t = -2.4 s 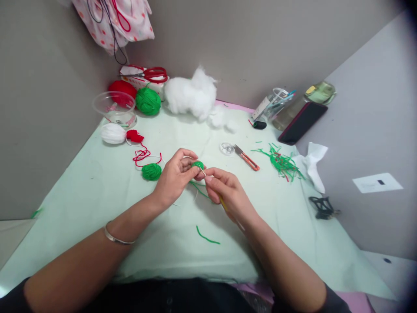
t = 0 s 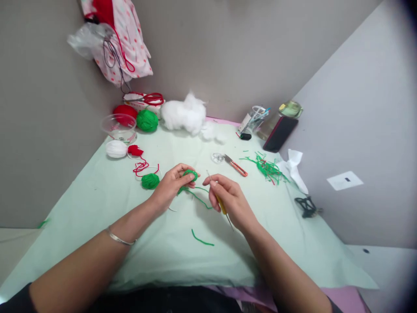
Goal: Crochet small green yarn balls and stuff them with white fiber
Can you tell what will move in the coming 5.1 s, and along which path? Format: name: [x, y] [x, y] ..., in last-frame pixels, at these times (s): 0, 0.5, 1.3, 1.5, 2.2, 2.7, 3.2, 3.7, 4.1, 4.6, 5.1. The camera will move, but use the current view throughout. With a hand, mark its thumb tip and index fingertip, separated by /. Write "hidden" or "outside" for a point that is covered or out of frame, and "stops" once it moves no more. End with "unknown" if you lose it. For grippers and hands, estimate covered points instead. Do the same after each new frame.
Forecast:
small green crocheted ball: [191, 175] [191, 167] [154, 150] [151, 152] [178, 177] [193, 197] [198, 203] [200, 204] [201, 200] [217, 192] [207, 198]
yellow-handled crochet hook: [221, 203] [212, 183] [278, 194] [307, 197] [267, 193] [254, 190] [254, 187] [243, 191] [228, 205] [234, 198] [226, 206]
left hand: [197, 175]/[195, 172] [195, 165]/[193, 162] [160, 150]/[152, 145] [157, 150]/[155, 147] [180, 172]/[181, 170] [201, 196]/[196, 192] [204, 199]/[200, 198] [205, 200]/[201, 196] [204, 195]/[201, 189] [210, 206]/[206, 224] [175, 169]/[169, 191]
right hand: [209, 179]/[203, 186] [197, 182]/[194, 173] [269, 183]/[260, 186] [307, 183]/[296, 185] [278, 169]/[253, 177] [284, 167]/[256, 173] [283, 171]/[253, 173] [232, 188]/[232, 181] [214, 201]/[202, 194] [218, 194]/[214, 182] [210, 196]/[205, 183]

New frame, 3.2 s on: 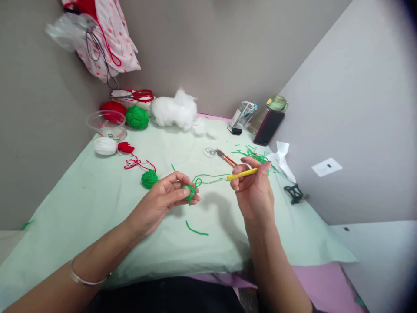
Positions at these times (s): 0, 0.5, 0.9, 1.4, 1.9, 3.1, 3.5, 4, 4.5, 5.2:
small green crocheted ball: [189, 191] [191, 193] [192, 188] [207, 180] [198, 187] [198, 184] [198, 188] [200, 200] [198, 200] [198, 204]
yellow-handled crochet hook: [242, 174] [232, 176] [218, 191] [224, 185] [217, 193] [214, 197] [228, 198] [237, 195] [235, 197] [241, 188]
left hand: [194, 187]/[192, 187] [196, 188]/[192, 185] [194, 183]/[192, 178] [201, 193]/[198, 212] [164, 156]/[157, 175] [199, 191]/[202, 164] [203, 193]/[193, 161] [206, 206]/[198, 158] [203, 205]/[195, 161] [199, 210]/[202, 172]
right hand: [268, 156]/[241, 161] [221, 174]/[221, 169] [204, 188]/[192, 182] [208, 182]/[205, 171] [201, 184]/[196, 173] [201, 186]/[198, 171] [215, 189]/[209, 178] [220, 193]/[213, 189] [217, 193]/[211, 189] [228, 189]/[218, 194]

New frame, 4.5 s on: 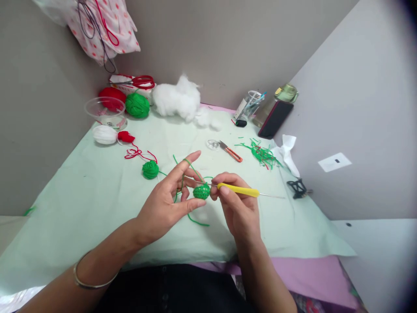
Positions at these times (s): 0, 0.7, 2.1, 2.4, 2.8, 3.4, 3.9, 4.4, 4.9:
small green crocheted ball: [201, 191] [200, 195] [198, 193] [199, 195] [202, 194] [197, 198] [192, 211] [186, 220] [189, 203]
yellow-handled crochet hook: [240, 190] [247, 181] [235, 237] [253, 195] [221, 244] [257, 206] [250, 202] [241, 203] [225, 191]
left hand: [206, 197]/[199, 151] [201, 201]/[206, 164] [202, 195]/[196, 164] [201, 199]/[199, 168] [207, 197]/[198, 166] [202, 203]/[202, 165] [187, 216]/[209, 192] [176, 225]/[208, 200] [186, 208]/[211, 189]
right hand: [221, 185]/[215, 181] [233, 181]/[222, 186] [209, 206]/[200, 201] [225, 194]/[213, 195] [207, 207]/[196, 204] [232, 201]/[223, 197] [228, 206]/[219, 205] [220, 209]/[214, 210] [218, 188]/[212, 191]

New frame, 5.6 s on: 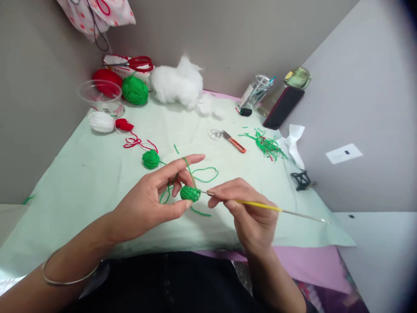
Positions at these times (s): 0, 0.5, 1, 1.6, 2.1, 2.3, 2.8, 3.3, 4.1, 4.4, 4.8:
small green crocheted ball: [190, 194] [188, 201] [188, 196] [194, 195] [197, 194] [196, 194] [194, 195] [194, 195] [197, 184] [202, 190] [203, 186]
yellow-handled crochet hook: [257, 204] [260, 202] [257, 185] [247, 176] [246, 185] [246, 196] [249, 181] [249, 185] [216, 234] [236, 244] [230, 238]
left hand: [189, 201]/[199, 158] [188, 207]/[208, 172] [183, 201]/[207, 181] [194, 202]/[209, 172] [199, 201]/[204, 153] [197, 198]/[202, 152] [195, 198]/[209, 166] [196, 197]/[211, 161] [200, 186]/[195, 153] [204, 190]/[201, 159] [205, 192]/[193, 150]
right hand: [223, 201]/[216, 197] [226, 201]/[215, 199] [240, 184]/[233, 185] [233, 175]/[224, 180] [224, 185]/[214, 184] [218, 190]/[209, 187] [230, 184]/[218, 186] [222, 191]/[208, 191] [207, 198]/[194, 195] [211, 208]/[198, 205] [209, 202]/[198, 195]

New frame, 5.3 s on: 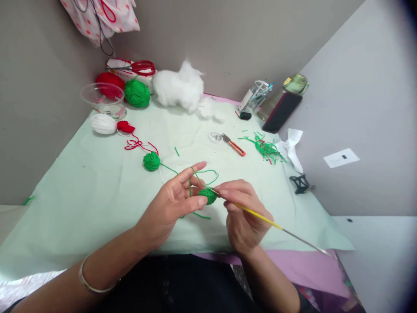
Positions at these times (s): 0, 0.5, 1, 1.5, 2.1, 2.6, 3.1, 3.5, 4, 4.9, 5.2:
small green crocheted ball: [207, 196] [200, 201] [195, 203] [197, 204] [201, 201] [198, 201] [199, 203] [199, 206] [195, 204] [207, 197] [203, 198]
yellow-handled crochet hook: [257, 215] [262, 195] [250, 188] [255, 188] [249, 205] [253, 187] [248, 189] [246, 184] [242, 197] [256, 207] [261, 210]
left hand: [209, 196]/[206, 163] [201, 206]/[213, 169] [191, 209]/[215, 184] [200, 195]/[218, 184] [210, 211]/[215, 173] [204, 209]/[213, 183] [205, 213]/[212, 194] [203, 213]/[212, 199] [200, 211]/[212, 189] [213, 197]/[215, 174] [210, 201]/[212, 172]
right hand: [228, 200]/[219, 194] [237, 195]/[229, 193] [234, 189]/[226, 191] [238, 191]/[230, 191] [223, 200]/[214, 195] [235, 190]/[224, 193] [231, 193]/[219, 195] [231, 192]/[219, 197] [217, 202]/[206, 206] unknown

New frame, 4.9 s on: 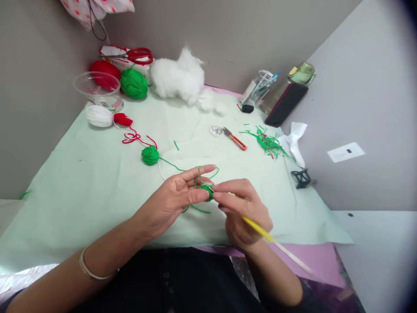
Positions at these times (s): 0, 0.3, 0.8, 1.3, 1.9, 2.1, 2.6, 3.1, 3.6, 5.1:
small green crocheted ball: [207, 191] [202, 192] [200, 202] [204, 198] [205, 193] [203, 194] [199, 195] [207, 192] [198, 195] [201, 197]
yellow-handled crochet hook: [259, 201] [264, 205] [261, 186] [258, 193] [256, 192] [251, 184] [255, 191] [236, 244] [262, 197] [249, 180]
left hand: [213, 191]/[216, 168] [210, 195]/[212, 166] [203, 197]/[216, 183] [209, 201]/[218, 176] [213, 201]/[216, 167] [210, 201]/[216, 173] [209, 201]/[214, 175] [210, 189]/[215, 173] [206, 200]/[213, 172] [209, 206]/[214, 175]

